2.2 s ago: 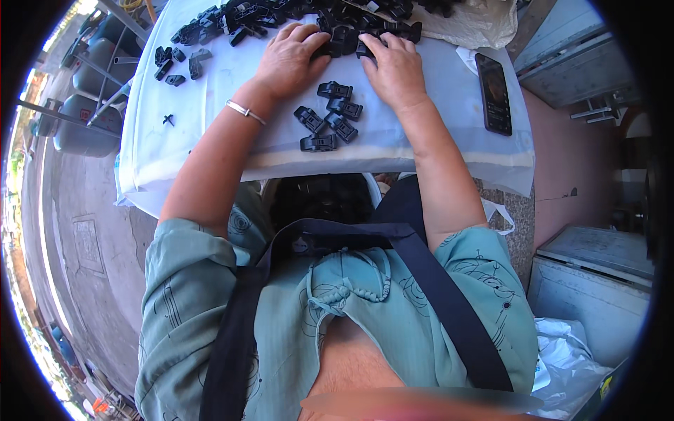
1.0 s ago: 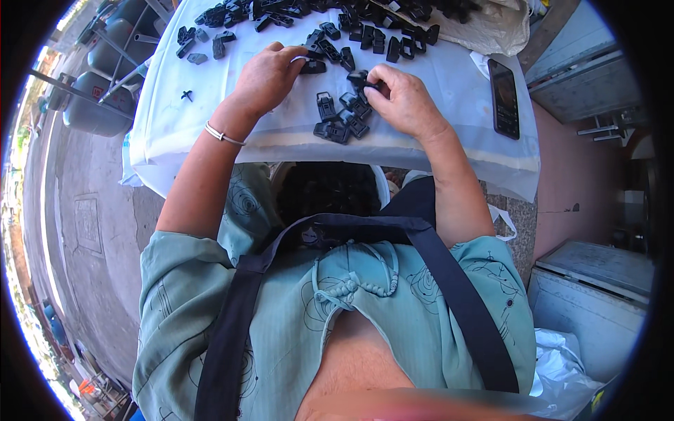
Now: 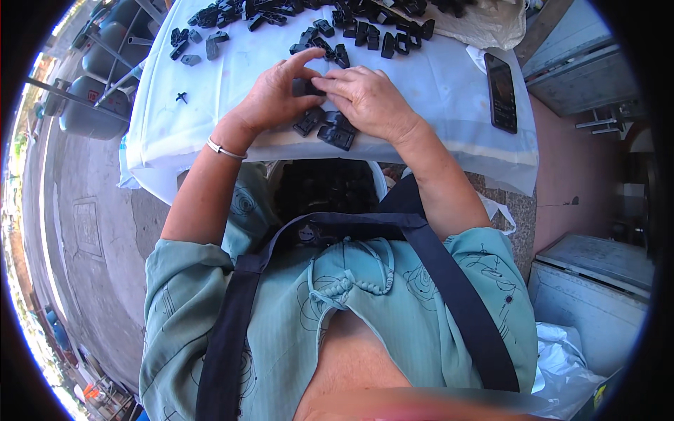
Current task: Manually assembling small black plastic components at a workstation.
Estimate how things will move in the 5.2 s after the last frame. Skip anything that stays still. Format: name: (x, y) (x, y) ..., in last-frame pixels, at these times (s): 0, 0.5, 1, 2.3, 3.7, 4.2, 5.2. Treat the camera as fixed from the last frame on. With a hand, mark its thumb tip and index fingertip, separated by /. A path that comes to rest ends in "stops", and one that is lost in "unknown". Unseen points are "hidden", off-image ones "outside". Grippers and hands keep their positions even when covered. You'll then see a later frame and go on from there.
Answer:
black plastic buckle: (313, 87) (302, 132) stops
black plastic buckle: hidden hidden (318, 94) (323, 120) stops
black plastic buckle: hidden hidden hidden (336, 51) (318, 79) (318, 105) (318, 105)
black plastic buckle: hidden hidden hidden hidden (303, 53) (310, 65) (314, 73)
left hand: (315, 97)/(322, 51) (347, 67)/(350, 49) (316, 100)/(329, 97) (324, 55)/(333, 41) (302, 68)/(304, 42) (299, 77)/(304, 66) (315, 86)/(320, 47)
right hand: (331, 93)/(316, 81) (382, 47)/(390, 45) (366, 76)/(371, 64) (349, 58)/(346, 39) (334, 83)/(321, 69) (359, 56)/(357, 43) (331, 79)/(318, 67)

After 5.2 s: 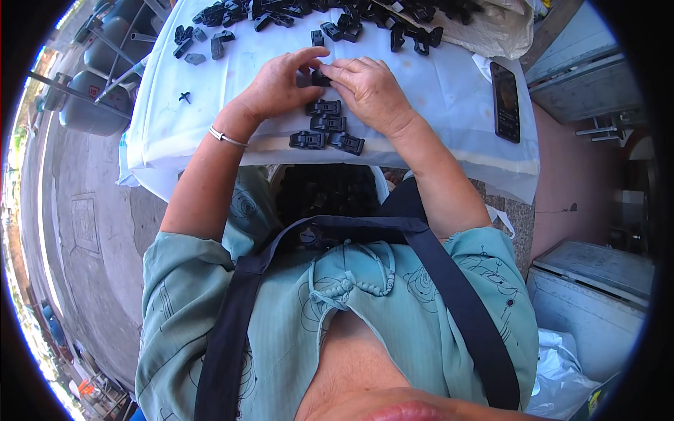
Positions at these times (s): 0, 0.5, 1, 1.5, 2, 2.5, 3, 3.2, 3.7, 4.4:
black plastic buckle: (320, 78) (338, 91) stops
black plastic buckle: (317, 39) (323, 49) (331, 72) (337, 73) (331, 71) stops
left hand: (319, 89)/(325, 50) (324, 57)/(324, 40) (320, 80)/(326, 56) (325, 79)/(332, 53) (327, 82)/(328, 44) stops
right hand: (336, 83)/(322, 70) (384, 54)/(380, 34) (374, 81)/(373, 59) (387, 64)/(376, 51) (345, 75)/(335, 63) (345, 77)/(334, 65) (349, 75)/(333, 65) (350, 78)/(333, 67) (350, 72)/(336, 61) (354, 71)/(337, 64)

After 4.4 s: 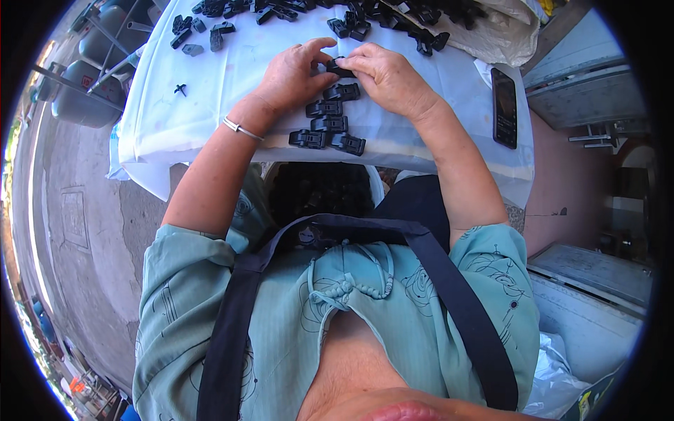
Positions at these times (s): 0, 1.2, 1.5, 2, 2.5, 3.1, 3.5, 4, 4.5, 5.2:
black plastic buckle: (339, 68) (340, 96) stops
black plastic buckle: hidden (345, 51) (342, 51) (343, 53) (339, 79) stops
black plastic buckle: hidden (350, 20) (350, 20) (350, 20) (349, 37) (341, 54) (343, 53) (346, 53) (347, 58) (348, 67)
left hand: (332, 76)/(333, 43) (338, 64)/(343, 31) (338, 65)/(343, 31) (326, 51)/(337, 29) (354, 36)/(349, 28) (331, 62)/(339, 30) (335, 65)/(342, 31) (336, 67)/(343, 31) (335, 66)/(345, 32) (327, 49)/(338, 20)
right hand: (356, 69)/(339, 61) (361, 62)/(347, 43) (361, 63)/(345, 45) (355, 69)/(343, 55) (406, 55)/(408, 46) (366, 61)/(364, 41) (353, 57)/(342, 43) (355, 56)/(345, 45) (354, 57)/(344, 45) (352, 63)/(343, 53)

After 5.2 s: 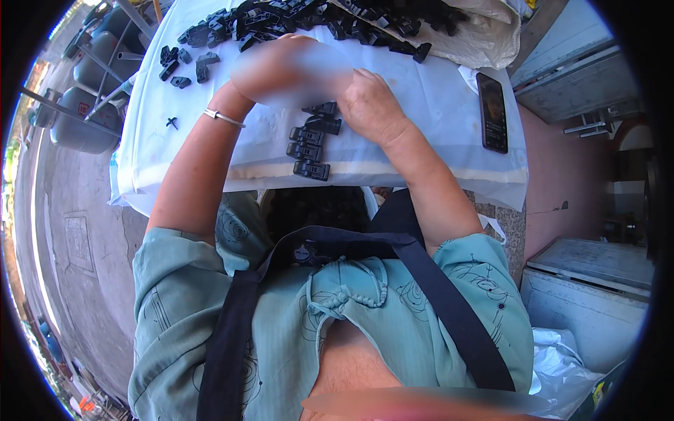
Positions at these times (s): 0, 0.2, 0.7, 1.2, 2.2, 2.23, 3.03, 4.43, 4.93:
cream woven sack: (479, 35) (479, 35) (479, 35) (479, 35) (479, 35) (479, 35) outside (486, 47) (486, 47)
left hand: (310, 73)/(317, 42) (326, 26)/(328, 8) (350, 44)/(351, 32) (311, 86)/(311, 67) (189, 214)/(185, 207) (178, 217)/(175, 211) (230, 213)/(233, 212) (244, 145)/(242, 125) (328, 77)/(330, 62)
right hand: (335, 86)/(325, 77) (370, 74)/(365, 59) (370, 71)/(373, 47) (372, 79)/(376, 76) (379, 102)/(383, 79) (385, 97)/(390, 75) outside (358, 104)/(366, 85) (349, 120)/(349, 98)

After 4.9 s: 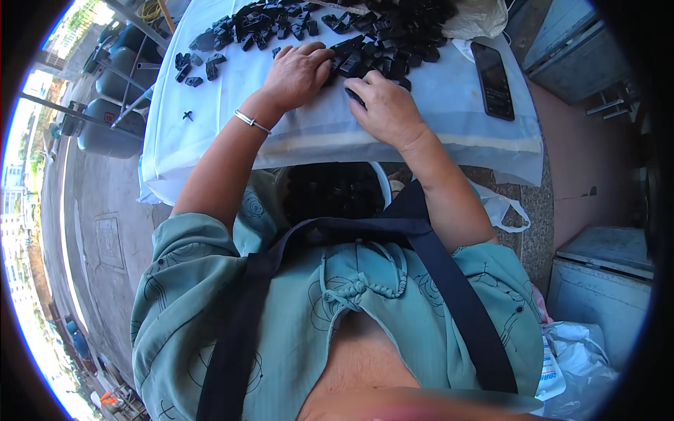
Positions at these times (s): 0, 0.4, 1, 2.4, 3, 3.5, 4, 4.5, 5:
black plastic buckle: hidden (311, 87) (318, 92) (318, 137) stops
black plastic buckle: hidden hidden hidden (290, 100) (283, 106) (294, 110) (294, 109) (317, 122) (317, 122)
black plastic buckle: hidden hidden hidden hidden hidden hidden hidden (304, 81) (300, 103)
left hand: (328, 64)/(330, 51) (311, 94)/(313, 79) (326, 95)/(315, 79) (301, 100)/(305, 76) (293, 109)/(295, 82) (312, 114)/(310, 77) (313, 115)/(311, 87) (317, 78)/(323, 64) (312, 109)/(312, 88)
right hand: (350, 100)/(349, 81) (358, 99)/(358, 78) (359, 102)/(358, 83) (358, 103)/(355, 84) (338, 101)/(334, 81) (326, 107)/(311, 94) (324, 108)/(311, 98) (327, 93)/(321, 79) (353, 91)/(348, 77)

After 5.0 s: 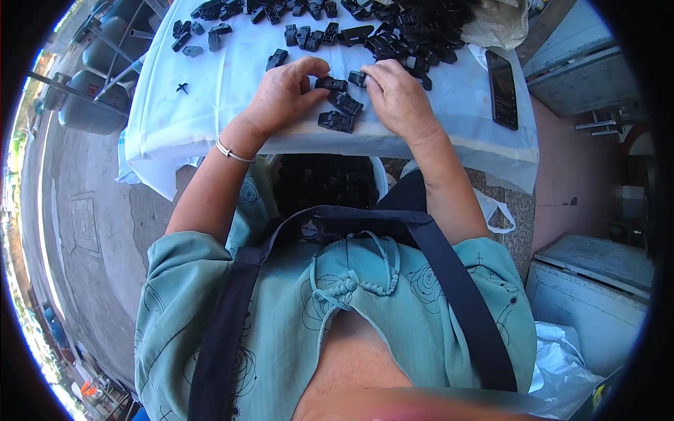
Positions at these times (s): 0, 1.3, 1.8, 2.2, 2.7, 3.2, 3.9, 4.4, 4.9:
black plastic buckle: (331, 84) (330, 78) (334, 79) (330, 79) (333, 83) (335, 112) stops
black plastic buckle: (277, 60) (277, 60) (277, 60) (277, 60) (277, 60) (277, 60) (312, 73) (331, 81) (329, 81)
left hand: (322, 93)/(325, 70) (327, 91)/(335, 58) (327, 89)/(333, 64) (324, 92)/(329, 57) (325, 93)/(330, 49) (283, 65)/(271, 46) (316, 80)/(314, 53) (323, 90)/(327, 53) (324, 85)/(327, 46)
right hand: (368, 80)/(365, 64) (344, 71)/(338, 62) (345, 72)/(342, 66) (342, 80)/(334, 63) (350, 83)/(336, 64) (366, 81)/(365, 64) (359, 86)/(348, 74) (361, 77)/(355, 60) (345, 88)/(332, 73)

